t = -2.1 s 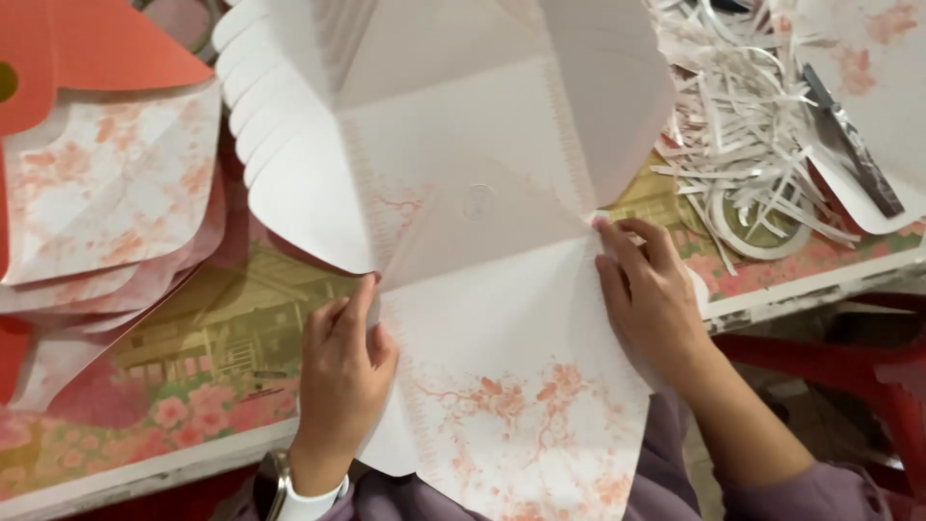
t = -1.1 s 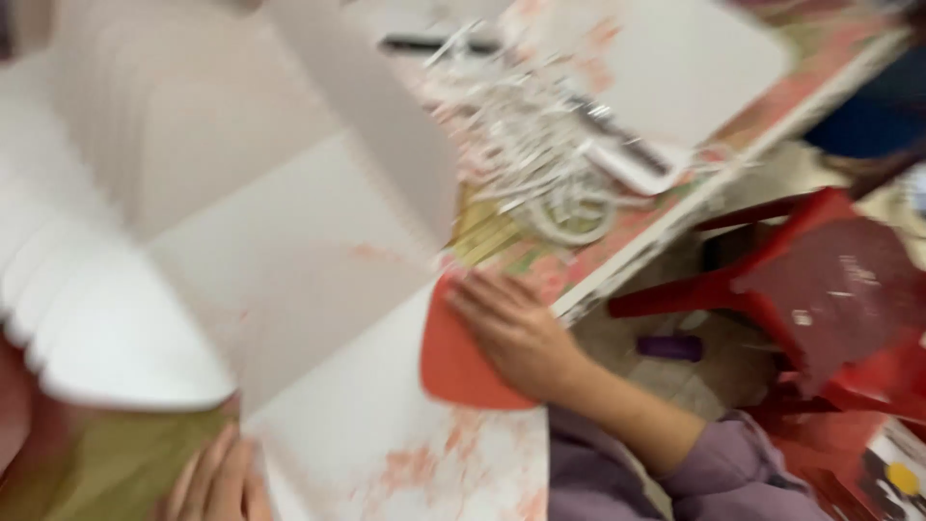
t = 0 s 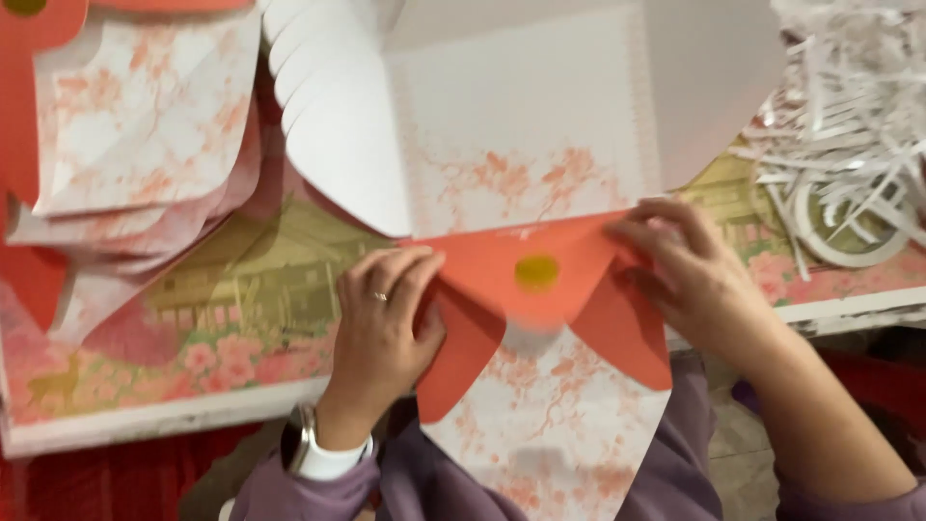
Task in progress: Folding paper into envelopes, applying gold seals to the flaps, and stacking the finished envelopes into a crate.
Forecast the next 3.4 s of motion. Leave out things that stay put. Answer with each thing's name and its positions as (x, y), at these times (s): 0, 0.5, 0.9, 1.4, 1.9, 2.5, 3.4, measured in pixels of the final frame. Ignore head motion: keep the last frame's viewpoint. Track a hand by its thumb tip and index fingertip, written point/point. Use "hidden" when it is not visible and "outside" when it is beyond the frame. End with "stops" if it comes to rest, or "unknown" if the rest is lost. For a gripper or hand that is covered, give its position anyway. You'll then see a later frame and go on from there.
coral floral paper envelope: (538, 318) (528, 317) (394, 176) (69, 121) stops
coral floral paper envelope: (521, 123) (521, 123) (521, 123) (499, 151) (528, 289) stops
left hand: (426, 301)/(434, 254) (432, 360)/(468, 316) (237, 306)/(232, 270) (259, 220)/(255, 149) (404, 270)/(408, 216) (392, 264)/(404, 247) (436, 308)/(407, 251)
right hand: (628, 272)/(620, 223) (568, 367)/(566, 337) (654, 299)/(649, 286) (587, 335)/(553, 289) (624, 318)/(606, 287) (659, 216)/(653, 202) (634, 251)/(625, 231)

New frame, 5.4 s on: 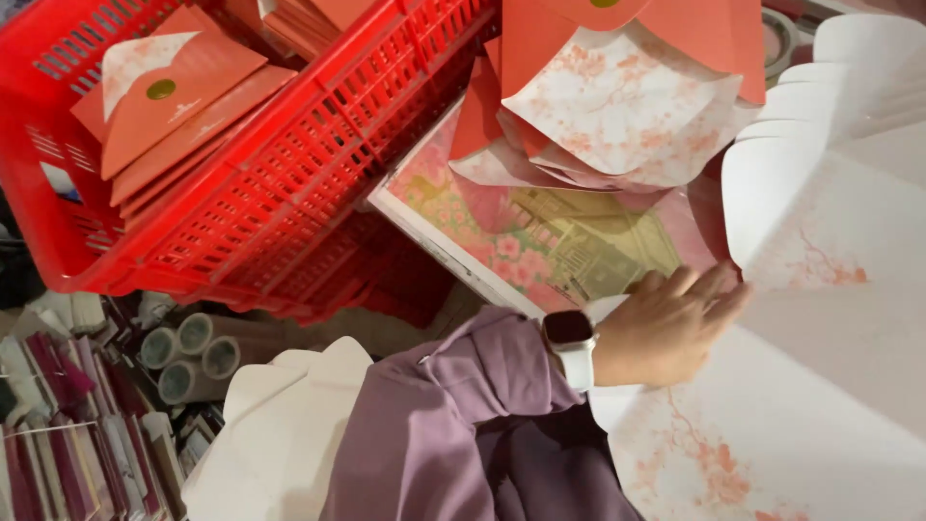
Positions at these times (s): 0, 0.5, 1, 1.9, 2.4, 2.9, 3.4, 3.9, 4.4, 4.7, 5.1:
coral floral paper envelope: (781, 420) (763, 436) (763, 457) (780, 449) (781, 461) (772, 464) (804, 478) (792, 483) (799, 466) (788, 463) (803, 462)
left hand: (697, 348)/(753, 285) (688, 329)/(687, 338) (699, 331)/(695, 343) (693, 389)/(723, 331) (693, 368)/(716, 336) (694, 367)/(748, 320) (750, 408)/(788, 408) (749, 434)/(847, 459) (765, 429)/(782, 342) (741, 422)/(780, 372) (759, 413)/(831, 430)

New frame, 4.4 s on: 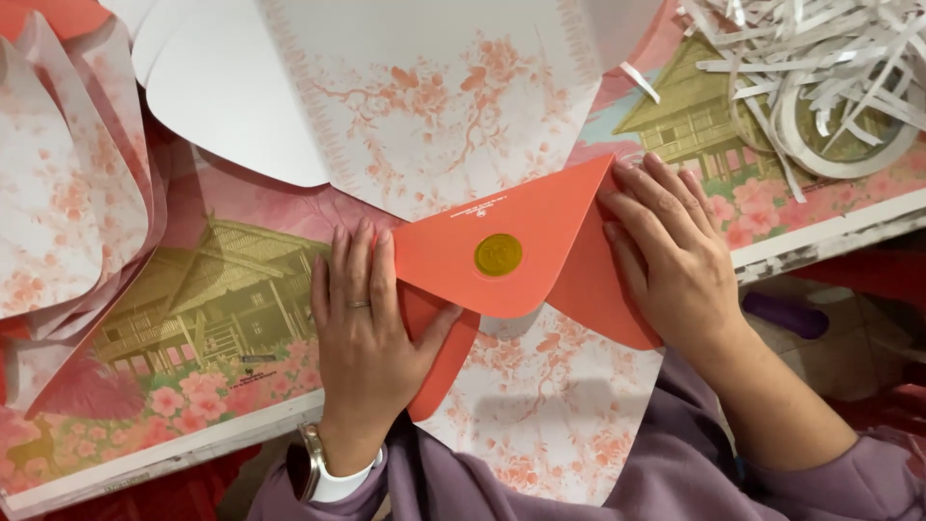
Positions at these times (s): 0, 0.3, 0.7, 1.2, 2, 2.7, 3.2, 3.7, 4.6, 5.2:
coral floral paper envelope: (514, 289) (511, 291) (512, 289) (510, 291) (481, 283) outside stops
coral floral paper envelope: (427, 58) (427, 58) (427, 58) (427, 58) (427, 58) (493, 295) (497, 289) (488, 287) (485, 289) (482, 292)
left hand: (463, 302)/(384, 234) (456, 301)/(420, 249) (448, 294)/(489, 256) (463, 295)/(480, 250) (357, 400)/(373, 353) (338, 306)/(312, 254) (332, 293)/(330, 296) (332, 290)/(334, 280) (392, 322)/(331, 274) (353, 309)/(289, 236)
right hand: (617, 221)/(606, 193) (611, 213)/(610, 186) (577, 257)/(528, 225) (566, 261)/(532, 225) (629, 243)/(644, 202) (584, 492)/(556, 456) (607, 148)/(590, 126) (743, 152)/(737, 123) (570, 225)/(561, 179) (567, 218)/(540, 130)

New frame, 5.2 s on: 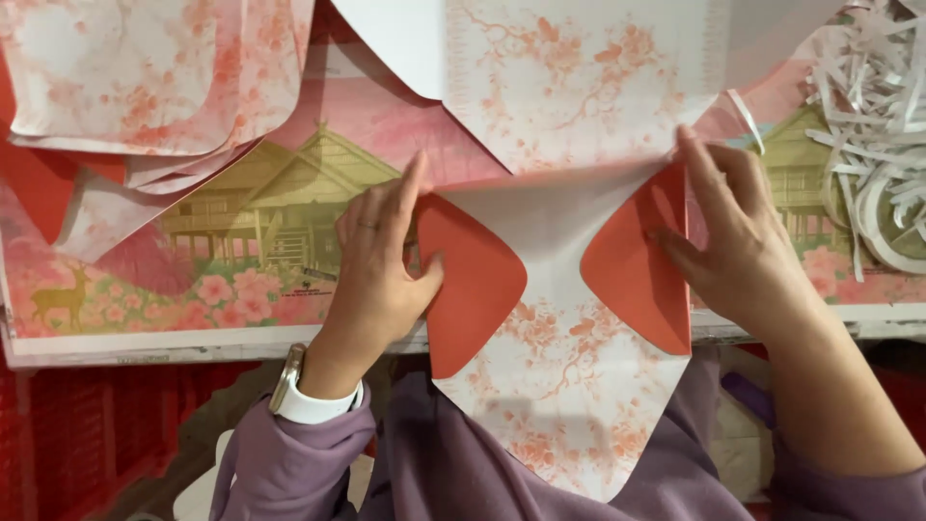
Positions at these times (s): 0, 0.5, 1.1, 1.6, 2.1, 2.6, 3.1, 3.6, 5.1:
coral floral paper envelope: (554, 275) (565, 266) (546, 212) outside stops
coral floral paper envelope: (572, 36) (572, 36) (572, 36) (588, 56) (571, 275) (568, 276) (568, 274) stops
left hand: (433, 254)/(421, 162) (447, 233)/(487, 199) (392, 306)/(391, 275) outside (425, 249)/(447, 212) (430, 233)/(445, 206) (427, 225)/(439, 207) (418, 215)/(443, 221) (452, 245)/(449, 169)
right hand: (661, 226)/(685, 133) (584, 324)/(568, 287) (682, 278)/(702, 264) (657, 197)/(653, 193) (730, 192)/(731, 168) (737, 186)/(728, 172) (791, 221)/(789, 208) (694, 240)/(694, 199) (677, 227)/(676, 177)

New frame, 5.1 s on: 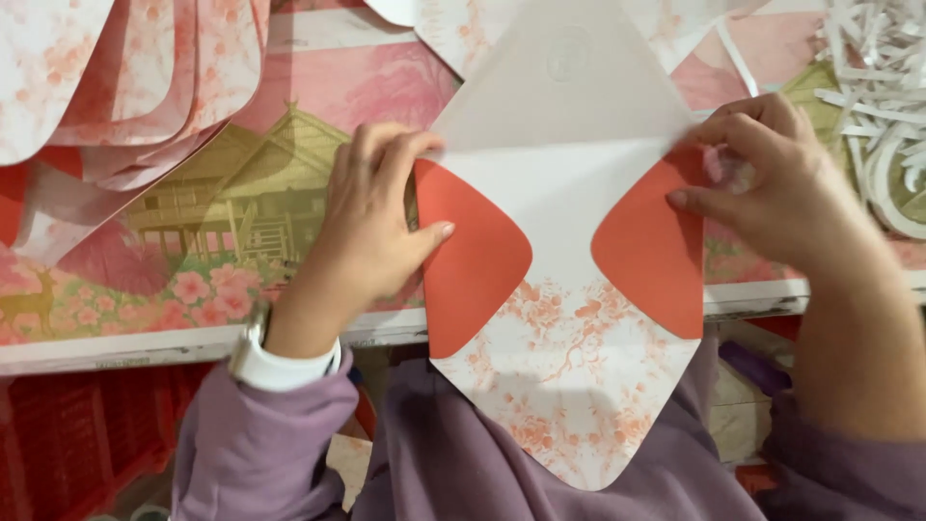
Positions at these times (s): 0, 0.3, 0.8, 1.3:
coral floral paper envelope: (561, 253) (570, 259) (586, 235) (581, 250)
left hand: (444, 230)/(438, 149) (442, 223)/(470, 168) (539, 240)/(579, 197) (515, 374)/(559, 320)
right hand: (682, 203)/(680, 149) (669, 201)/(691, 104) (640, 240)/(609, 188) (653, 233)/(609, 190)

